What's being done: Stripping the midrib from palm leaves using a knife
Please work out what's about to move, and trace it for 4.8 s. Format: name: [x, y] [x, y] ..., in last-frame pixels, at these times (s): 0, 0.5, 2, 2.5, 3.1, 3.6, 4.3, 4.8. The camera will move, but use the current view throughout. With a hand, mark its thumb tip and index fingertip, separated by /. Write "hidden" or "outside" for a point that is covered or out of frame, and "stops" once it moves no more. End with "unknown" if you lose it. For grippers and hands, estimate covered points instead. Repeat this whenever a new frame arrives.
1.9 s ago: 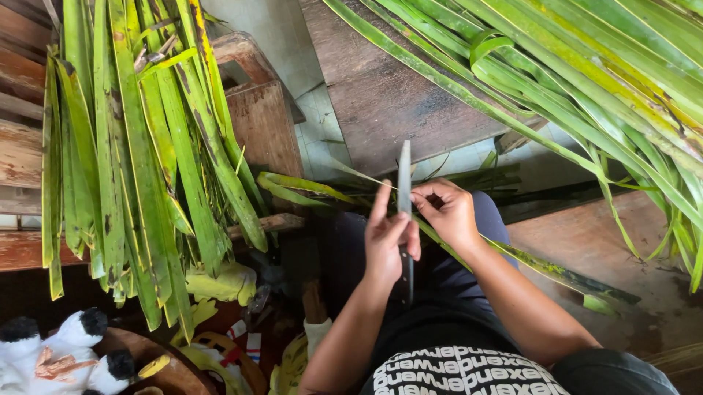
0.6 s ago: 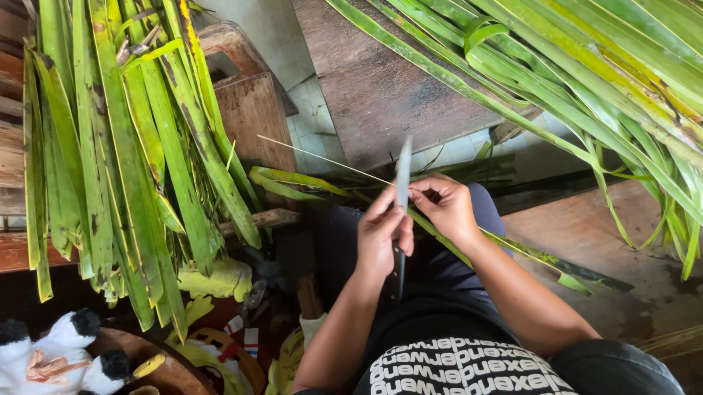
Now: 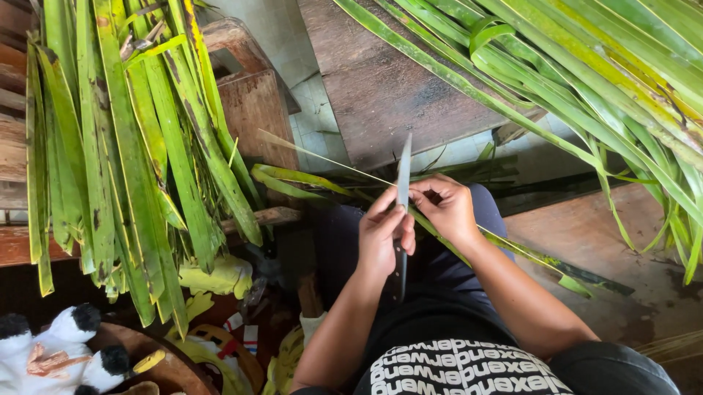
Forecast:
palm leaf midrib with leaf remnant: [417, 193] [409, 191] [414, 189] [406, 190] [393, 184] [395, 183] [393, 177] [392, 184]
left hand: [403, 208]/[395, 182] [392, 205]/[381, 177] [386, 202]/[373, 175] [401, 208]/[391, 181] [396, 205]/[387, 177] [403, 205]/[396, 179] [405, 210]/[389, 177] [398, 205]/[390, 180]

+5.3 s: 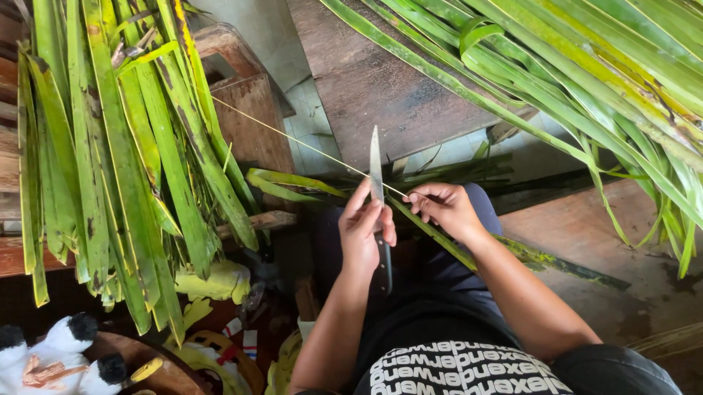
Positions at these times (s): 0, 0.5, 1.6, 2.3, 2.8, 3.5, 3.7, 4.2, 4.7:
black-handled knife: [380, 210] [390, 217] [399, 219] [410, 226] [387, 216] [400, 228] [387, 224] [402, 229] [390, 228]
palm leaf midrib with leaf remnant: [379, 182] [383, 187] [399, 186] [401, 188] [384, 187] [359, 186] [363, 188] [354, 184] [352, 187]
left hand: [377, 203]/[366, 177] [389, 209]/[380, 181] [398, 209]/[389, 181] [411, 214]/[400, 185] [384, 208]/[374, 181] [400, 224]/[391, 195] [384, 217]/[373, 191] [402, 224]/[390, 194] [386, 221]/[373, 195]
right hand: [415, 200]/[411, 201] [409, 205]/[406, 196] [417, 200]/[415, 195] [416, 201]/[413, 193] [413, 205]/[411, 200] [406, 209]/[403, 204] stops

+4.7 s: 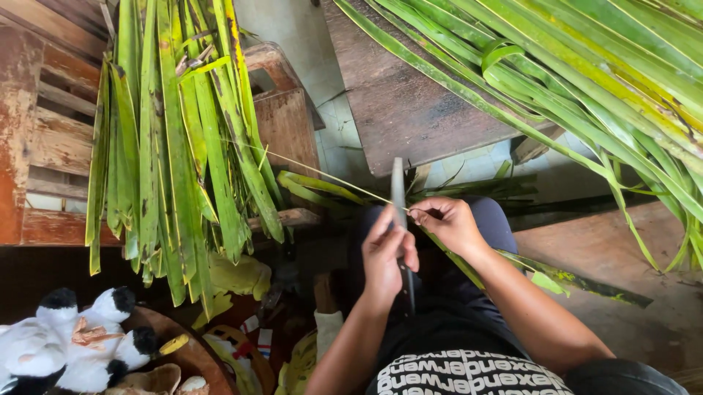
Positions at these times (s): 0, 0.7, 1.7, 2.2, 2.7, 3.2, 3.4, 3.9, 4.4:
black-handled knife: [402, 235] [397, 232] [388, 228] [408, 237] [376, 225] [395, 228] [402, 231] [413, 235] [389, 228]
palm leaf midrib with leaf remnant: [368, 193] [377, 195] [368, 196] [361, 187] [358, 184] [341, 168] [346, 173] [369, 190] [384, 193]
left hand: [399, 228]/[387, 202] [395, 225]/[385, 199] [386, 220]/[375, 194] [411, 232]/[402, 202] [373, 217]/[357, 194] [396, 223]/[390, 194] [402, 229]/[395, 197] [414, 233]/[405, 201] [385, 219]/[371, 194]

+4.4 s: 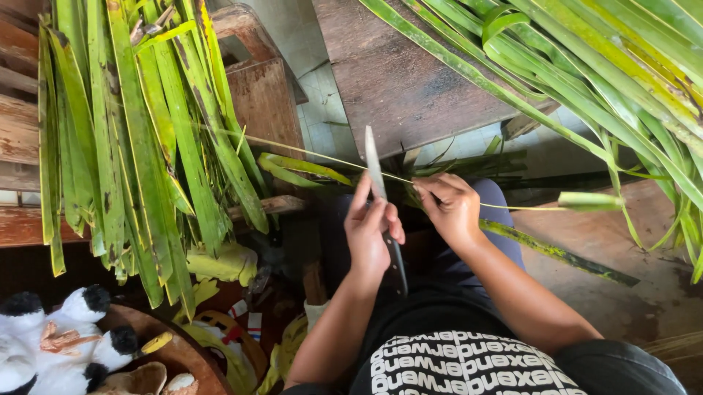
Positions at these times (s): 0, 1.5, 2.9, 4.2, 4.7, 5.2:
black-handled knife: [383, 210] [383, 208] [372, 208] [413, 218] [410, 217] [384, 210]
palm leaf midrib with leaf remnant: [379, 173] [329, 157] [334, 153] [343, 145] [311, 149] [316, 153]
left hand: [380, 200]/[364, 173] [380, 202]/[368, 176] [369, 199]/[354, 175] [412, 216]/[407, 185] [410, 215]/[402, 183] [382, 203]/[364, 175]
right hand: [420, 187]/[415, 184] [414, 196]/[411, 193] [415, 195]/[410, 193] [424, 195]/[419, 196] [415, 201]/[409, 194] [417, 197]/[412, 193]

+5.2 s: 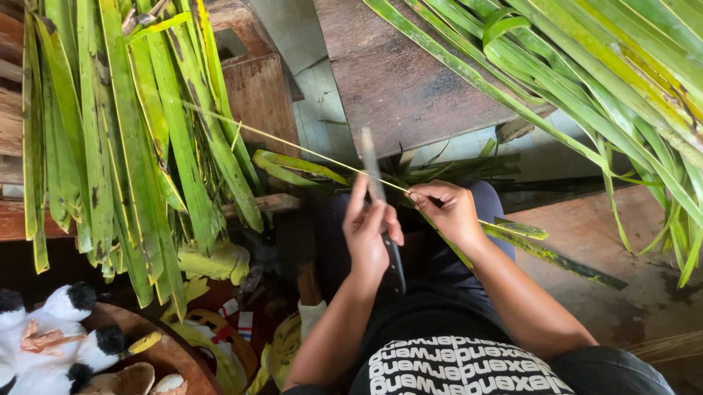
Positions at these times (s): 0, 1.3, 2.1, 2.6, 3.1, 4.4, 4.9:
black-handled knife: [381, 211] [402, 217] [400, 216] [390, 212] [402, 216] [375, 200] [378, 204]
palm leaf midrib with leaf remnant: [313, 153] [308, 144] [304, 143] [298, 139] [287, 133] [272, 123] [274, 131]
left hand: [379, 204]/[361, 175] [402, 214]/[394, 182] [401, 213]/[393, 182] [389, 207]/[379, 175] [403, 212]/[389, 179] [373, 192]/[362, 168] [378, 197]/[369, 171]

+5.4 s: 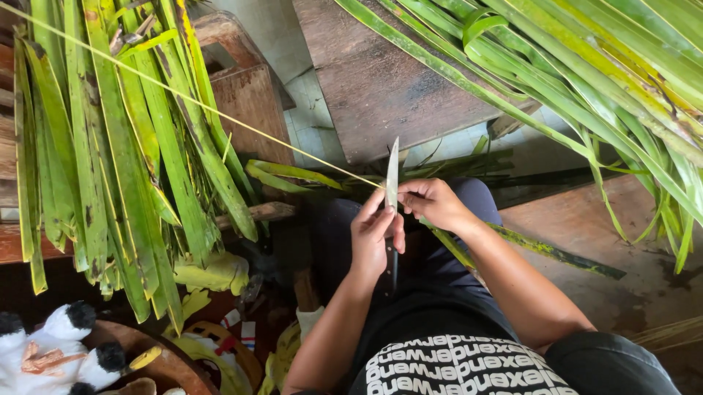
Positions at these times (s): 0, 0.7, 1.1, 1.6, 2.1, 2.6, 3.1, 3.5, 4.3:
black-handled knife: [391, 216] [383, 210] [388, 215] [358, 207] [386, 216] [385, 215] [361, 214] [399, 221] [415, 221]
palm leaf midrib with leaf remnant: [242, 124] [244, 144] [226, 141] [228, 145] [222, 142] [221, 136] [321, 80] [468, 80] [552, 196]
left hand: [393, 209]/[384, 184] [382, 203]/[372, 178] [387, 208]/[380, 185] [354, 198]/[341, 177] [385, 207]/[374, 181] [385, 208]/[377, 186] [357, 213]/[338, 189] [399, 224]/[385, 195] [413, 224]/[406, 201]
right hand: [402, 199]/[394, 197] [408, 201]/[398, 200] [406, 201]/[398, 196] [402, 206]/[398, 197] [400, 202]/[394, 194] [401, 201]/[396, 196] [408, 190]/[403, 184] [407, 179]/[408, 170] [426, 170]/[433, 172]

